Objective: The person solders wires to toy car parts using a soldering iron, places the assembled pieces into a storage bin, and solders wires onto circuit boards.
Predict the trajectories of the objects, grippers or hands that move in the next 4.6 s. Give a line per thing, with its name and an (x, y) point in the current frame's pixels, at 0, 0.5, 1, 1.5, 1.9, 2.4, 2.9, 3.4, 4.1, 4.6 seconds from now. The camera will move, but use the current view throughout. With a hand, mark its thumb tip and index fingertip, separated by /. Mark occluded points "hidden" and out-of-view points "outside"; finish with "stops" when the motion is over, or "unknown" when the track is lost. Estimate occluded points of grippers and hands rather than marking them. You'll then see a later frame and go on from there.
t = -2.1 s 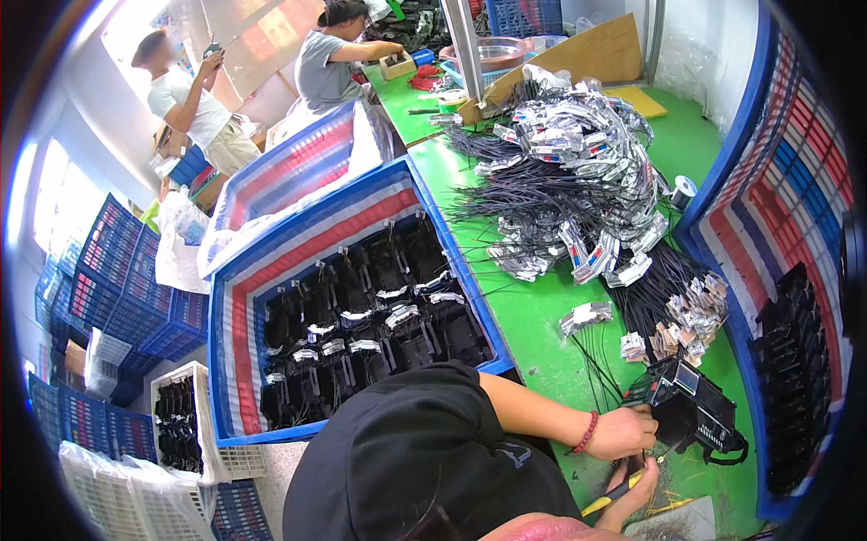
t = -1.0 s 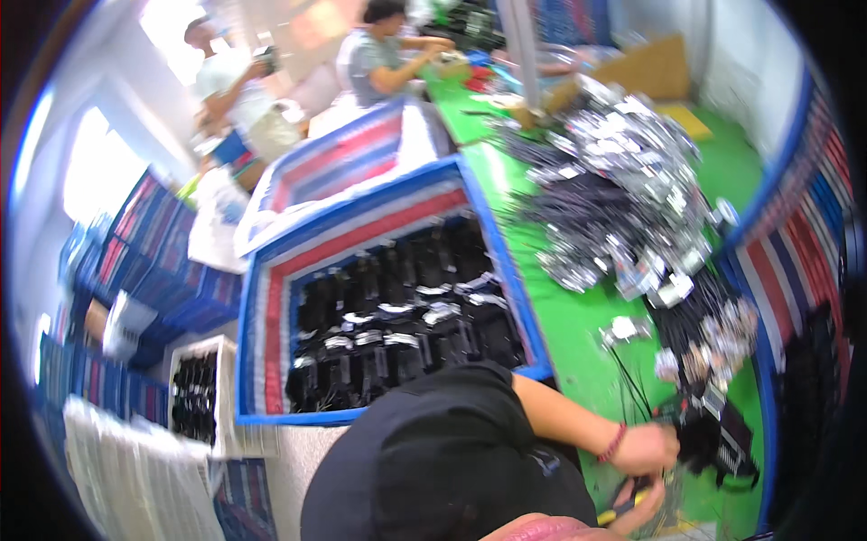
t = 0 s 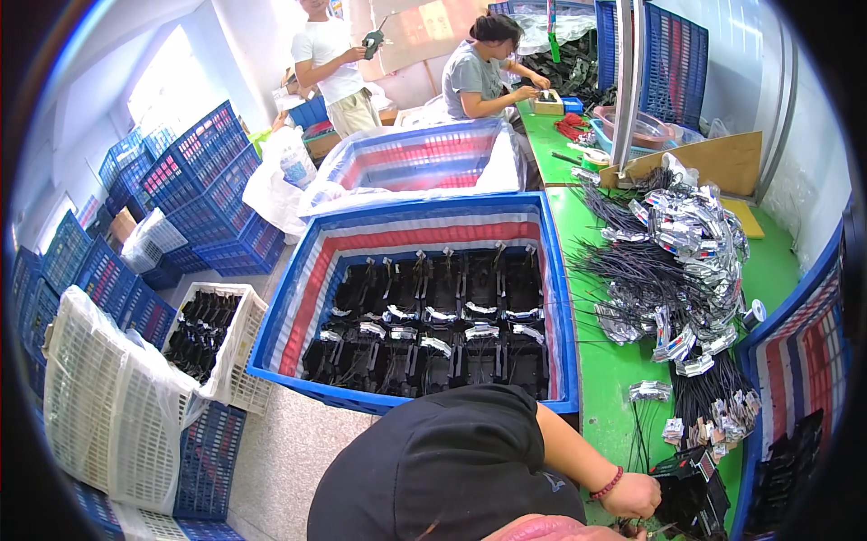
left hand: (635, 522)/(636, 515) (637, 522)/(638, 515) (627, 530)/(631, 520) (627, 524)/(632, 526) (623, 527)/(630, 528) outside/(633, 535) (636, 540)/(635, 535) outside/(630, 536) (628, 535)/(630, 532) (629, 521)/(628, 517)
right hand: (618, 523)/(640, 528) (619, 523)/(643, 529) (620, 539)/(642, 538) outside (621, 538)/(643, 540) outside outside outside outside (625, 535)/(636, 540)

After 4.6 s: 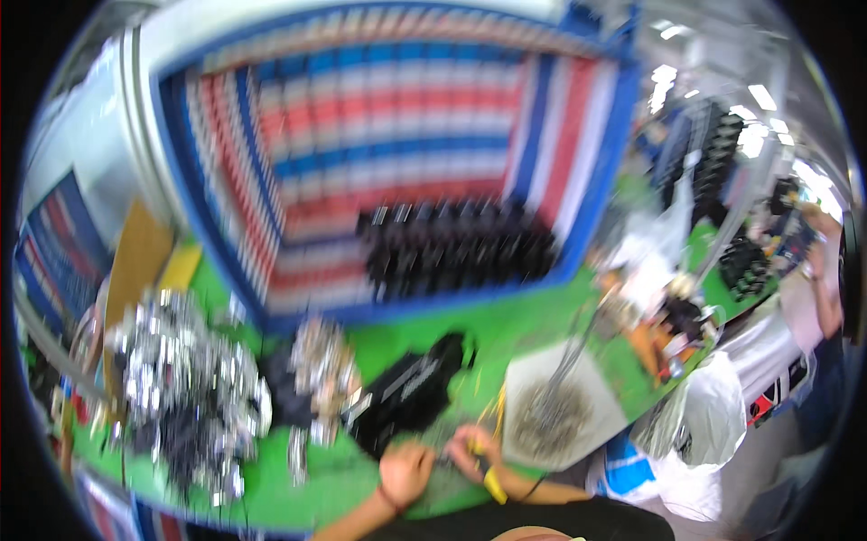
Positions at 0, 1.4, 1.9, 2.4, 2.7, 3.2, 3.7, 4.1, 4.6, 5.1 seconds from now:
yellow and black soldering iron: (484, 461) (456, 465) (457, 467) (467, 466) (459, 463) (454, 464) stops
left hand: (432, 455)/(427, 457) (424, 440)/(421, 441) (420, 443)/(418, 446) (427, 443)/(425, 445) (418, 442)/(417, 443) stops
right hand: (450, 448)/(456, 435) (443, 450)/(446, 448) (441, 452)/(443, 447) (449, 450)/(451, 445) (443, 450)/(446, 447) stops

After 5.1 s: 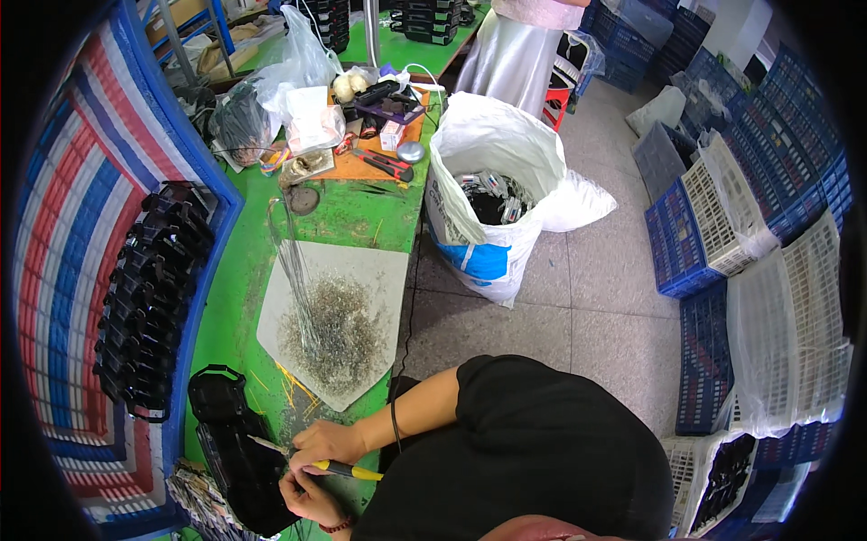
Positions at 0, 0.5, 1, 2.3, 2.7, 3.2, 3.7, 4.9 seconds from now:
yellow and black soldering iron: (320, 464) (331, 472) (332, 440) (324, 443) (328, 447) (327, 440) (320, 446) (320, 436)
right hand: (306, 470)/(305, 468) (320, 481)/(313, 482) (314, 448)/(305, 446) (320, 457)/(302, 450) (319, 455)/(306, 454) (316, 449)/(304, 448) (314, 457)/(292, 457) (312, 453)/(292, 443)

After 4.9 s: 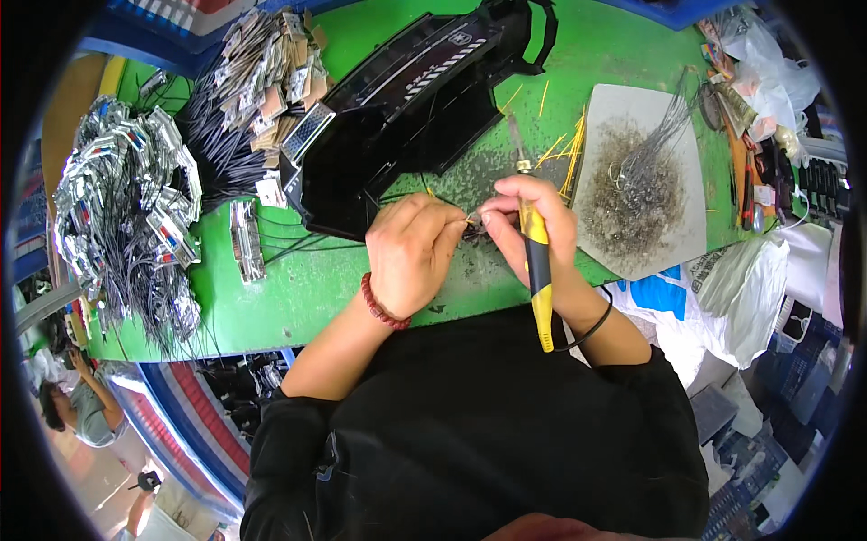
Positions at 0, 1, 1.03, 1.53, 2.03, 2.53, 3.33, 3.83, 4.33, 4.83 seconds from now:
yellow and black soldering iron: (534, 230) (508, 241) (508, 240) (511, 237) (514, 238) (538, 240) (515, 243) (510, 238) (472, 245) (473, 231)
left hand: (455, 220)/(455, 218) (458, 233)/(459, 225) (459, 234)/(460, 226) (466, 219)/(462, 218) (447, 235)/(448, 230) (444, 242)/(443, 239) (442, 218)/(442, 212) (444, 184)/(443, 179) (445, 228)/(445, 228) (438, 216)/(434, 214)
right hand: (486, 218)/(498, 186) (488, 237)/(482, 207) (486, 237)/(480, 207) (483, 233)/(484, 199) (490, 236)/(484, 203) (510, 228)/(502, 210) (490, 236)/(482, 214) (487, 232)/(478, 209) (460, 236)/(457, 217) (465, 220)/(457, 203)

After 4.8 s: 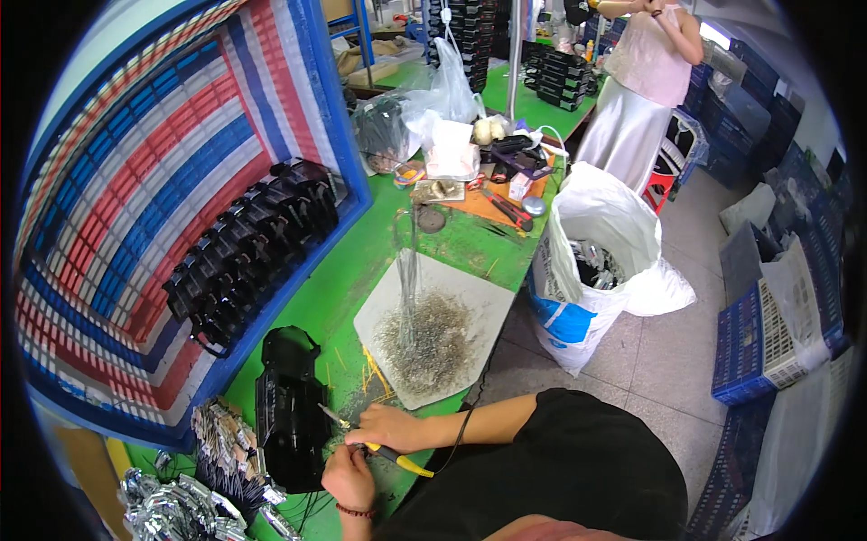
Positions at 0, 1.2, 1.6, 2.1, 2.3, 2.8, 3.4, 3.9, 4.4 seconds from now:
yellow and black soldering iron: (375, 448) (388, 426) (384, 423) (387, 434) (387, 436) (388, 432) (495, 314) (498, 284) (494, 285)
right hand: (367, 447)/(352, 443) (370, 442)/(356, 424) (368, 441)/(352, 424) (382, 442)/(357, 437) (382, 443)/(357, 436) (379, 436)/(356, 427) (480, 310)/(474, 306) (471, 284)/(470, 283) (468, 284)/(471, 284)

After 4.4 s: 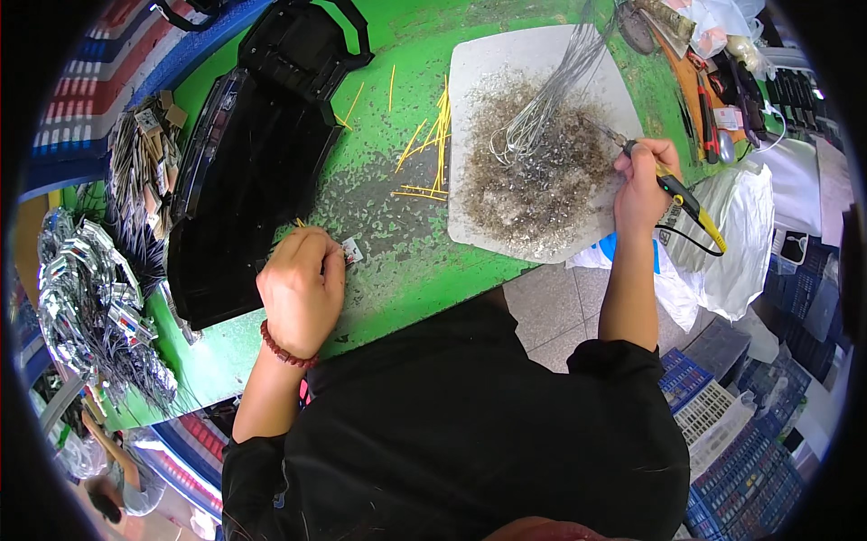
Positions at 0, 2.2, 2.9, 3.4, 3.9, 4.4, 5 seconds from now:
yellow and black soldering iron: (664, 180) (469, 268) (466, 268) (469, 270) (463, 270) (466, 269) (452, 267)
right hand: (639, 145)/(641, 147) (433, 262)/(444, 245) (431, 264)/(445, 247) (433, 267)/(447, 248) (428, 263)/(437, 246) (429, 265)/(445, 246) (414, 267)/(429, 238)

